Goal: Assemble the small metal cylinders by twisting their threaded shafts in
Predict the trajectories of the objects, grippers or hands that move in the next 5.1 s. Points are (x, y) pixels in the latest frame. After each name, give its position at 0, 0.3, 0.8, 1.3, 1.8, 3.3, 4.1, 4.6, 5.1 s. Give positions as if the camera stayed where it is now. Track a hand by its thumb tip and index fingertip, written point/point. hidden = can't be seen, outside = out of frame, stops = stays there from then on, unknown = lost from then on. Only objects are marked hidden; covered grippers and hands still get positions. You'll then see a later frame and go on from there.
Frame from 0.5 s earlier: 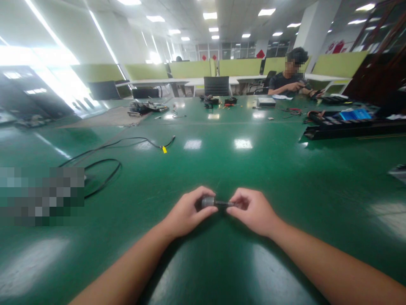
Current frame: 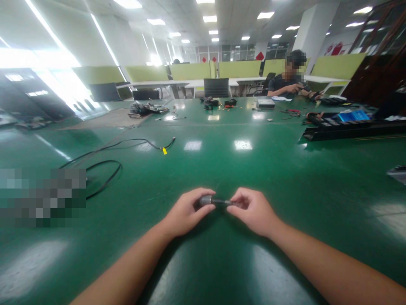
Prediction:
small metal cylinder with threaded shaft: (211, 201) (185, 176) (157, 190) (103, 225) outside outside (155, 221) (201, 199) (216, 210)
left hand: (213, 205)/(215, 195) (191, 178)/(188, 171) (171, 186)/(167, 185) unknown
right hand: (230, 209)/(233, 208) (227, 211)/(231, 209) (224, 226)/(226, 222) (222, 229)/(223, 224) (216, 238)/(214, 230) (222, 238)/(215, 231) (222, 242)/(214, 233) (230, 211)/(224, 197) (231, 216)/(224, 205)

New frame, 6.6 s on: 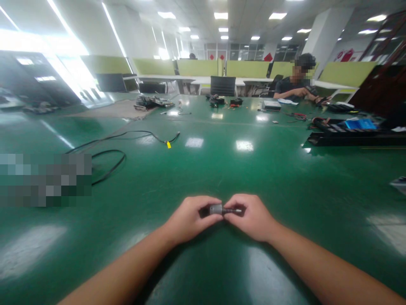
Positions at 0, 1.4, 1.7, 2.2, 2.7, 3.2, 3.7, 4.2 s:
small metal cylinder with threaded shaft: (219, 209) (219, 209) (218, 208) (217, 208) (216, 207) (215, 206) (214, 204) (213, 203)
left hand: (220, 217)/(222, 206) (218, 217)/(220, 205) (218, 217)/(220, 205) (217, 216)/(219, 204) (216, 215)/(218, 203) (216, 214)/(218, 202) (215, 212)/(217, 200) (213, 211)/(215, 199)

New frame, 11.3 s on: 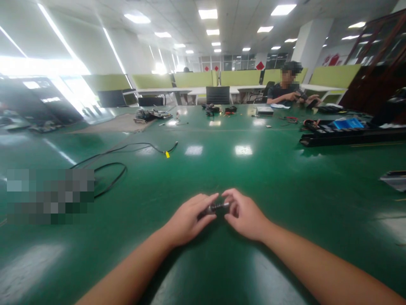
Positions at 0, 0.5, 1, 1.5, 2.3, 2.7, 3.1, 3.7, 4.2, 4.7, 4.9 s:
small metal cylinder with threaded shaft: (212, 208) (216, 215) (214, 213) (215, 214) (216, 215) (216, 216) (215, 215) (214, 214) (213, 212) stops
left hand: (212, 217)/(219, 197) (215, 223)/(214, 214) (215, 220)/(213, 213) (216, 222)/(215, 214) (217, 223)/(215, 214) (216, 223)/(214, 215) (215, 223)/(213, 215) (214, 222)/(213, 213) (213, 221)/(211, 212) (212, 219)/(210, 210) (211, 218)/(209, 209)
right hand: (228, 217)/(222, 198) (227, 220)/(220, 207) (225, 219)/(218, 213) (222, 218)/(218, 215) (224, 219)/(221, 218) (224, 219)/(221, 219) (225, 221)/(222, 219) (224, 219)/(223, 218) stops

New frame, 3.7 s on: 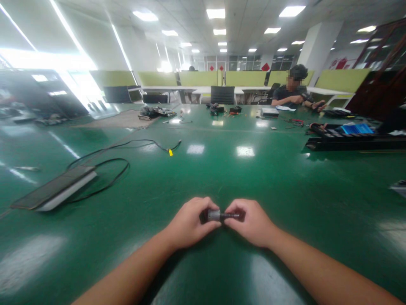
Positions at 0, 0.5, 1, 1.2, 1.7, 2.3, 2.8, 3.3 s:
small metal cylinder with threaded shaft: (218, 215) (217, 214) (215, 213) (214, 212) (212, 211) stops
left hand: (218, 224)/(216, 214) (217, 223)/(215, 213) (216, 221)/(214, 212) (215, 219)/(213, 210) (213, 218)/(212, 208) stops
right hand: (228, 221)/(227, 220) (228, 219)/(228, 218) (229, 218)/(229, 218) (229, 217)/(228, 217) (229, 215)/(228, 215) stops

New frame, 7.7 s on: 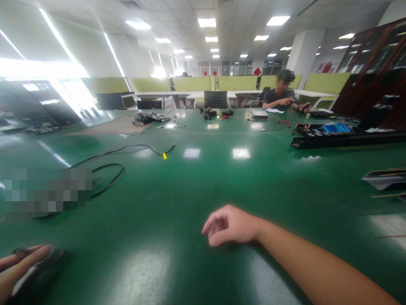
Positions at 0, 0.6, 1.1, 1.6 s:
small metal cylinder with threaded shaft: hidden hidden (148, 206) (206, 204)
right hand: (210, 251)/(203, 236) (210, 252)/(203, 237) (214, 218)/(212, 211) (220, 213)/(215, 194)

